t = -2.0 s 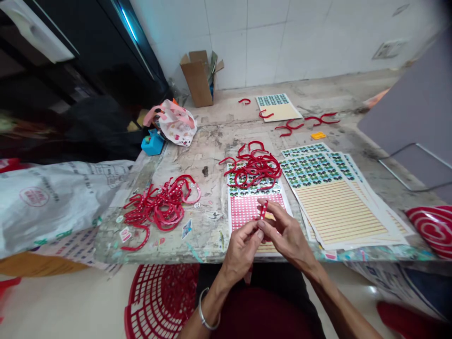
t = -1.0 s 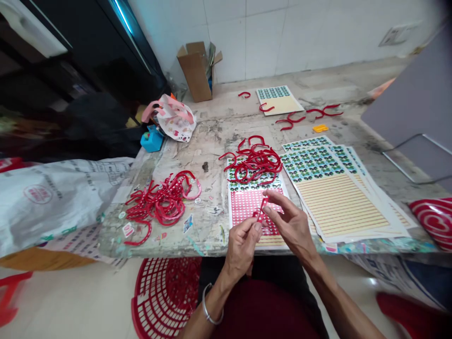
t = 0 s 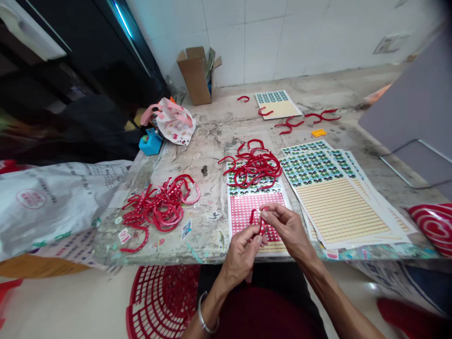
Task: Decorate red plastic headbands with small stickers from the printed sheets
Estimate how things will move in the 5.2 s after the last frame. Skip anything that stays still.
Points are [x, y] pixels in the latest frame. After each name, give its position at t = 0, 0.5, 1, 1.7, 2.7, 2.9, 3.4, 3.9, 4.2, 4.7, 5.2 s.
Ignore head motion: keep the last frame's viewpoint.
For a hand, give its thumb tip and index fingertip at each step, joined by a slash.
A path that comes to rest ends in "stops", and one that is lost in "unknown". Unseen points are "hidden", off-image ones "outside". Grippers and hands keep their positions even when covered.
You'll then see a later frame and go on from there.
red plastic headband: [258, 218] [204, 199] [197, 208] stops
red plastic headband: hidden hidden [256, 187] [259, 206] [229, 216] [232, 219] [233, 218] [232, 218] [232, 218] [232, 218] [236, 206]
small yellow craft knife: hidden [270, 216] [270, 216] [265, 216] [251, 228] [249, 230] [245, 233] [242, 236] [239, 239] [255, 228] [288, 208]
red dotted sticker strip: hidden hidden hidden hidden hidden hidden hidden hidden hidden [276, 223] [296, 232]
left hand: [262, 238]/[269, 241] [210, 210]/[214, 210] [256, 192]/[262, 191] [262, 176]/[263, 174] [225, 236]/[228, 237] [228, 240]/[231, 242] [229, 240]/[231, 241] [229, 240]/[232, 241] [230, 240]/[232, 241] [231, 241]/[233, 240] [234, 228]/[237, 230]
right hand: [265, 214]/[263, 212] [268, 186]/[264, 183] [270, 189]/[261, 188] [269, 219]/[265, 213] [256, 228]/[254, 228] [244, 236]/[242, 238] [241, 239]/[241, 239] [240, 239]/[240, 239] [238, 242]/[238, 240] [281, 200]/[282, 202] [281, 206]/[284, 202]

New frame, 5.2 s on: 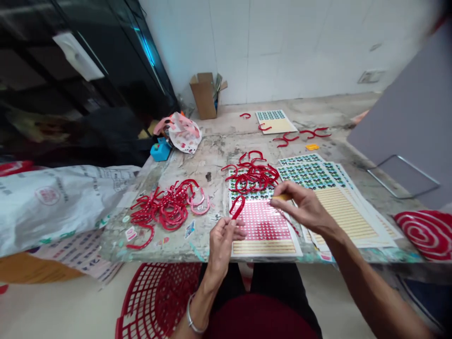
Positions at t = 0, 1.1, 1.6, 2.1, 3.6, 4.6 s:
red plastic headband: [239, 203] [244, 173] [242, 184] [241, 193] [243, 196] [240, 199]
small yellow craft knife: [280, 198] [260, 218] stops
red dotted sticker strip: [288, 221] [256, 199] [255, 190] [247, 193] [251, 195] [246, 202]
left hand: [236, 222]/[239, 225] [240, 195]/[244, 196] [239, 203]/[244, 203] [243, 207]/[247, 209] [246, 207]/[248, 214] [242, 214]/[243, 221]
right hand: [276, 200]/[279, 197] [261, 215]/[254, 215] [263, 194]/[264, 197] [247, 198]/[248, 200] [252, 207]/[249, 197] [254, 192]/[251, 195]

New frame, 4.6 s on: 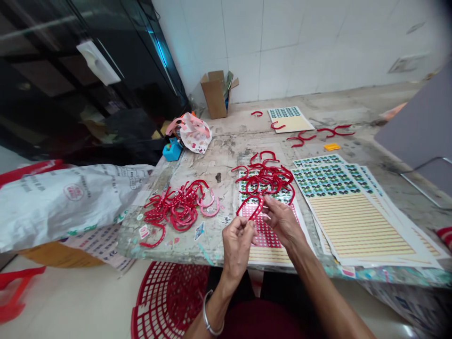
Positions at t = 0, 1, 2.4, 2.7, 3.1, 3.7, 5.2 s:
red plastic headband: [251, 204] [259, 207] [261, 207] [264, 208] [265, 210] [266, 219] [263, 216]
red dotted sticker strip: [258, 207] [268, 204] [279, 198] [279, 195] [279, 198] [275, 202] [277, 208]
left hand: [254, 221]/[255, 228] [254, 222]/[258, 227] [257, 222]/[259, 229] [259, 224]/[260, 232] [258, 224]/[261, 231] [266, 223]/[270, 222] [262, 229]/[258, 242]
right hand: [268, 197]/[263, 200] [275, 199]/[275, 201] [279, 202]/[280, 203] [279, 199]/[279, 203] [278, 200]/[278, 203] [271, 214]/[271, 211] [271, 218]/[272, 216]

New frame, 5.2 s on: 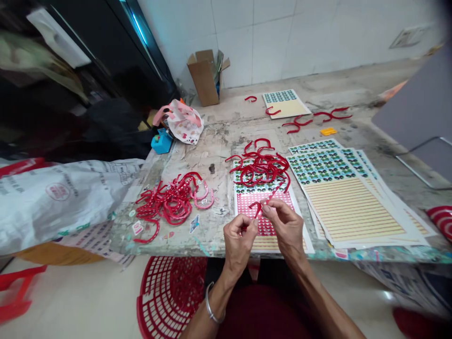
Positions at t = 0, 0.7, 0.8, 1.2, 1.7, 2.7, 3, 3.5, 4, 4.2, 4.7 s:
red plastic headband: [257, 207] [258, 216] [259, 219] [261, 217] [261, 219] [261, 218] [263, 216] [264, 219] [262, 209] [263, 208] [262, 217]
red dotted sticker strip: [270, 198] [260, 215] [263, 218] [265, 213] [265, 217] [265, 215] [267, 212] [266, 216] [265, 208] [266, 208] [265, 220]
left hand: [256, 221]/[252, 234] [259, 225]/[264, 224] [259, 226]/[264, 224] [261, 230]/[264, 232] [262, 228]/[266, 222] [262, 227]/[263, 219] [261, 229]/[264, 221] [264, 230]/[268, 222] [263, 224]/[267, 227] [265, 228]/[269, 229] [263, 232]/[266, 234]
right hand: [265, 209]/[266, 207] [260, 224]/[258, 218] [262, 225]/[260, 212] [270, 217]/[268, 212] [272, 219]/[272, 219] [272, 215]/[272, 215] [271, 210]/[272, 211] [269, 213]/[269, 214] [272, 218]/[276, 195] [264, 222]/[267, 197] [267, 210]/[266, 206]

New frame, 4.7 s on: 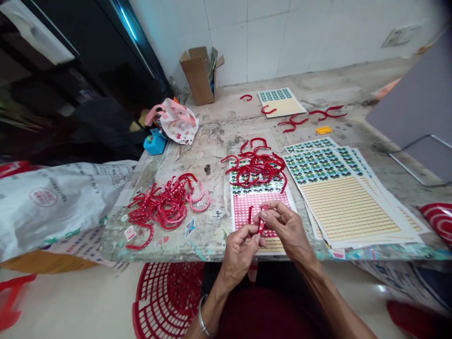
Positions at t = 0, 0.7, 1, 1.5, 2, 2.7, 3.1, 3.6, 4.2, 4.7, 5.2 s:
red plastic headband: [258, 220] [206, 199] [203, 215] stops
red plastic headband: [284, 179] [288, 174] [295, 185] [259, 189] [226, 200] [236, 206] [237, 205] [238, 206] [241, 196] [220, 178] [226, 181]
small yellow craft knife: hidden [275, 220] [275, 220] [275, 220] [267, 222] hidden hidden [248, 229] [298, 201] [264, 197] [252, 228]
red dotted sticker strip: hidden hidden hidden hidden hidden hidden hidden hidden [298, 225] [249, 202] [245, 205]
left hand: [260, 236]/[263, 238] [212, 209]/[212, 202] [262, 211]/[269, 212] [250, 210]/[253, 214] [232, 220]/[235, 220] [236, 224]/[240, 222] [237, 224]/[241, 222] [237, 224]/[242, 222] [239, 216]/[244, 216] [227, 199]/[233, 199] [234, 203]/[240, 200]
right hand: [263, 214]/[263, 209] [288, 174]/[291, 179] [282, 185]/[280, 193] [269, 205]/[267, 195] [268, 224]/[267, 226] [244, 234]/[245, 234] [245, 234]/[245, 234] [245, 230]/[249, 229] [294, 200]/[301, 198] [252, 207]/[263, 198] [257, 203]/[253, 203]

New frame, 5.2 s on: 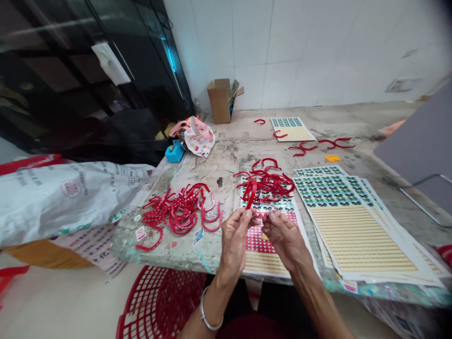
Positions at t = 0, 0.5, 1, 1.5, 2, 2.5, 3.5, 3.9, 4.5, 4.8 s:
red plastic headband: [251, 191] [258, 209] [258, 210] [257, 212] [259, 213] [257, 211] [262, 212] [262, 216] [264, 218] [263, 221]
red dotted sticker strip: [260, 217] [277, 192] [268, 203] [268, 203] [269, 205] [270, 208] [288, 214] [281, 211] stops
left hand: [252, 213]/[256, 212] [259, 223]/[263, 224] [260, 225]/[266, 228] [260, 225]/[265, 227] [261, 225]/[267, 226] [258, 222]/[265, 230] [267, 223]/[269, 232] [266, 227]/[266, 237] [262, 229]/[268, 238] [268, 234]/[271, 246]
right hand: [271, 217]/[267, 217] [268, 211]/[270, 215] [267, 213]/[269, 217] [265, 212]/[268, 216] [266, 212]/[268, 215] [262, 216]/[264, 216] [272, 220]/[269, 218] [277, 214]/[276, 215] [274, 214]/[274, 216] [271, 225]/[272, 226]

